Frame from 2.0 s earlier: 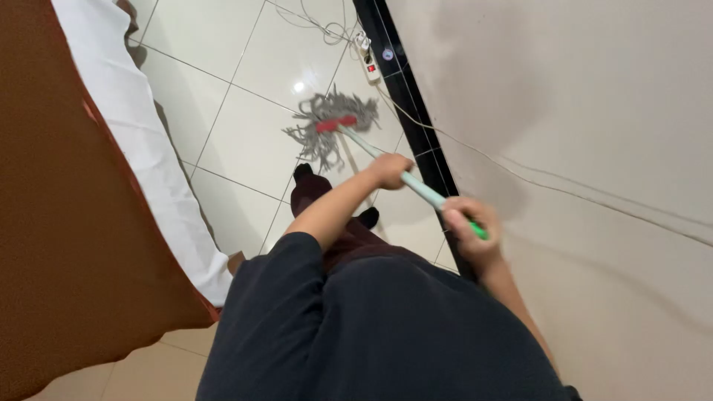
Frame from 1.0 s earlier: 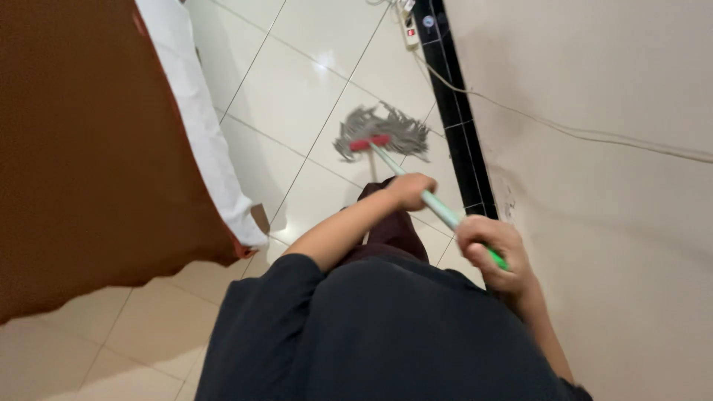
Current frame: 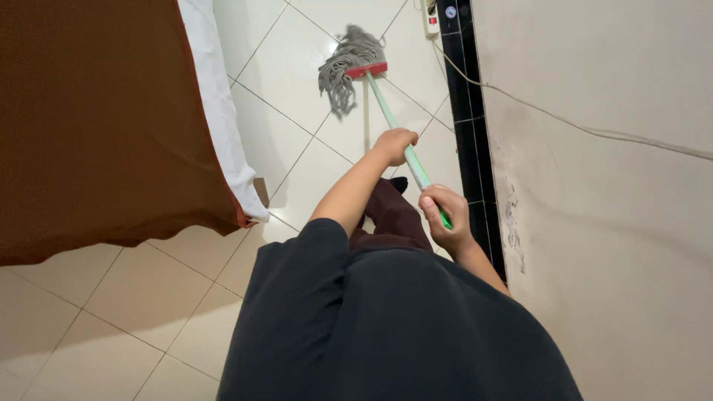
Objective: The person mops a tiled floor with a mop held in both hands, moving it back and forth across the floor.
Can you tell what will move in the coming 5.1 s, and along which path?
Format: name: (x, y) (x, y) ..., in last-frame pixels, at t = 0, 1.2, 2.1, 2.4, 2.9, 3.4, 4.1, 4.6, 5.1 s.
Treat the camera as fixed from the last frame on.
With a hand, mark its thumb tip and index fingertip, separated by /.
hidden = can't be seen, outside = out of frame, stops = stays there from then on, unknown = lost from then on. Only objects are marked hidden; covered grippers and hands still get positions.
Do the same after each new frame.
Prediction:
string mop with green handle: (385, 109) (388, 111) (456, 156) (485, 168) (356, 208) (485, 219) (347, 287) (461, 288) (443, 312)
left hand: (409, 152)/(412, 145) (420, 158)/(424, 146) (489, 198)/(492, 194) (505, 212)/(510, 204) (396, 223)/(396, 214) (513, 232)/(515, 227) (388, 281)/(384, 277) (477, 292)/(479, 288) (463, 314)/(464, 309)
right hand: (424, 197)/(424, 206) (451, 200)/(444, 201) (562, 248)/(552, 248) (573, 261)/(566, 259) (469, 272)/(465, 276) (584, 299)/(576, 299) (447, 377)/(446, 374) outside outside

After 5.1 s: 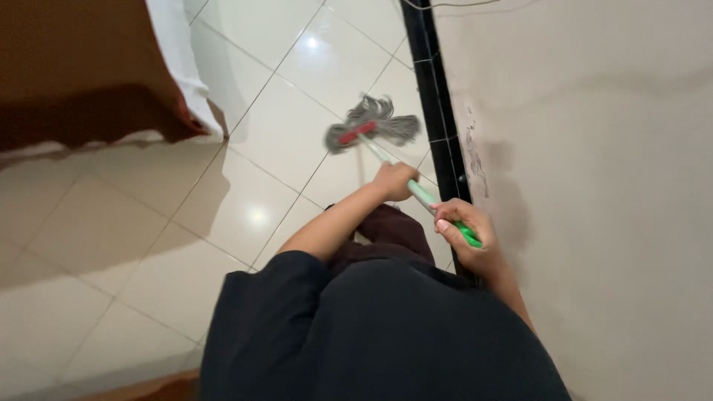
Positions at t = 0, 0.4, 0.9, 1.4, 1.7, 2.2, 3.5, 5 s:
string mop with green handle: (380, 154) (308, 187) (457, 210) (397, 234) (265, 287) (226, 290) (294, 97) (301, 30)
left hand: (412, 190)/(413, 186) (360, 205)/(359, 203) (495, 230)/(494, 227) (453, 230)/(448, 225) (328, 262)/(324, 258) (300, 264)/(302, 261) (340, 110)/(343, 99) (331, 99)/(333, 96)
right hand: (439, 223)/(435, 220) (417, 246)/(421, 247) (555, 278)/(550, 281) (513, 277)/(505, 285) (361, 318)/(367, 320) (324, 301)/(329, 307) (375, 40)/(375, 61) (336, 87)/(337, 97)

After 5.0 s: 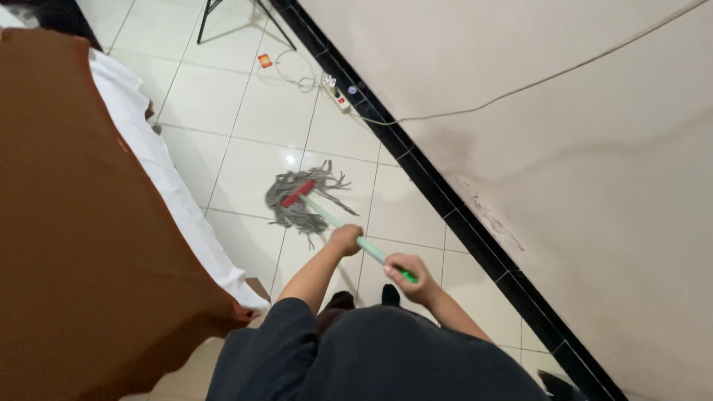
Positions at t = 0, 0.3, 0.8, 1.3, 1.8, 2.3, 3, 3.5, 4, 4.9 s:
string mop with green handle: (325, 215) (344, 234) (435, 310) (398, 286) outside outside (408, 340) outside (440, 316) (510, 364)
left hand: (361, 244)/(361, 240) (385, 276)/(385, 274) (423, 352)/(436, 343) (379, 313)/(383, 305) outside outside (391, 381)/(396, 380) outside (425, 361)/(419, 350) (468, 395)/(468, 392)
right hand: (389, 267)/(391, 273) (428, 307)/(424, 314) (432, 356)/(423, 365) (389, 359)/(384, 359) outside outside outside outside outside outside

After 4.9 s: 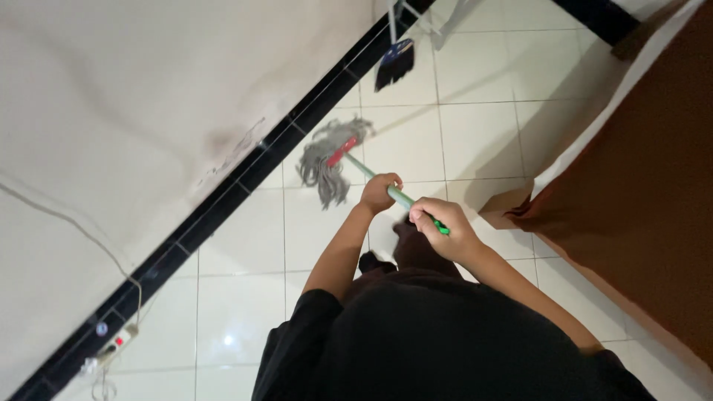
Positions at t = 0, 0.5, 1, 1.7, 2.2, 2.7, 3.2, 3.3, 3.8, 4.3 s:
string mop with green handle: (362, 168) (285, 234) (305, 166) (340, 110) (351, 77) (375, 25) (289, 131) (293, 137) (360, 77) (239, 178)
left hand: (401, 186)/(400, 186) (335, 225)/(335, 222) (361, 172)/(360, 165) (396, 118)/(390, 125) (403, 99)/(405, 90) (424, 62)/(418, 58) (350, 140)/(346, 140) (353, 146)/(350, 145) (418, 91)/(417, 86) (312, 154)/(308, 152)
right hand: (414, 216)/(415, 222) (361, 214)/(360, 219) (403, 118)/(399, 123) (434, 70)/(430, 74) (458, 19)/(455, 36) (445, 36)/(441, 37) (396, 85)/(395, 93) (404, 93)/(403, 102) (438, 33)/(433, 49) (311, 94)/(305, 101)

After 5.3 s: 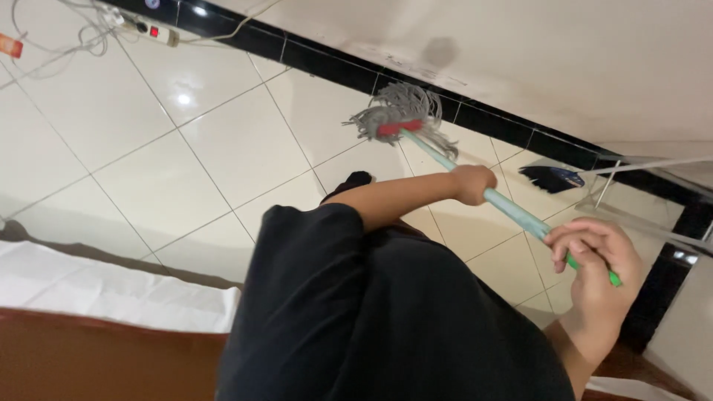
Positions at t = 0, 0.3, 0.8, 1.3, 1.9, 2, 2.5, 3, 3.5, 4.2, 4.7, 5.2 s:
string mop with green handle: (432, 153) (320, 144) (328, 181) (397, 255) (251, 282) (265, 287) (282, 346) (175, 326) (309, 338) (262, 340) (398, 371) (331, 372)
left hand: (488, 199)/(491, 195) (388, 170)/(387, 166) (401, 198)/(401, 194) (460, 263)/(461, 260) (319, 260)/(319, 256) (334, 263)/(334, 261) (355, 310)/(350, 306) (249, 295)/(246, 287) (374, 319)/(372, 312) (314, 338)/(312, 332) (397, 370)/(400, 365) (347, 362)/(348, 354)
right hand: (577, 242)/(570, 229) (472, 198)/(466, 187) (471, 260)/(466, 256) (523, 371)/(518, 355) (363, 356)/(361, 352) (378, 369)/(378, 365) outside outside/(265, 399) outside outside outside outside

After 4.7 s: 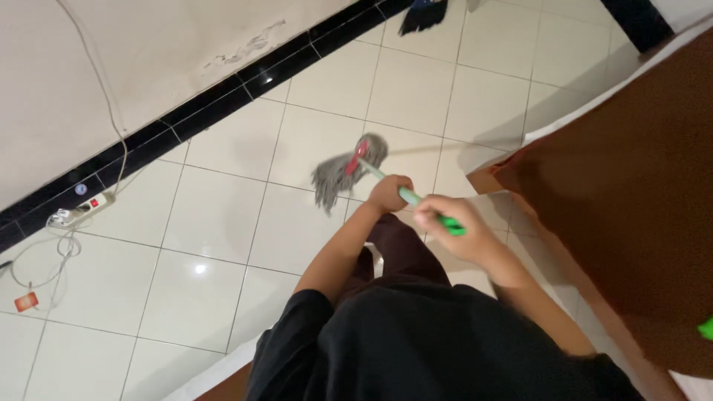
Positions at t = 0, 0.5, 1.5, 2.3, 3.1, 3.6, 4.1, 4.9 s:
string mop with green handle: (373, 170) (340, 233) (449, 259) (481, 330) outside (520, 345) outside outside
left hand: (410, 198)/(410, 194) (383, 243)/(379, 239) (486, 245)/(481, 242) (533, 298)/(526, 297) (506, 365)/(501, 365) (546, 292)/(543, 288) (518, 385)/(510, 384) (526, 367)/(521, 363)
right hand: (413, 221)/(413, 220) (429, 274)/(427, 269) (572, 317)/(564, 312) outside outside outside/(694, 399) outside outside

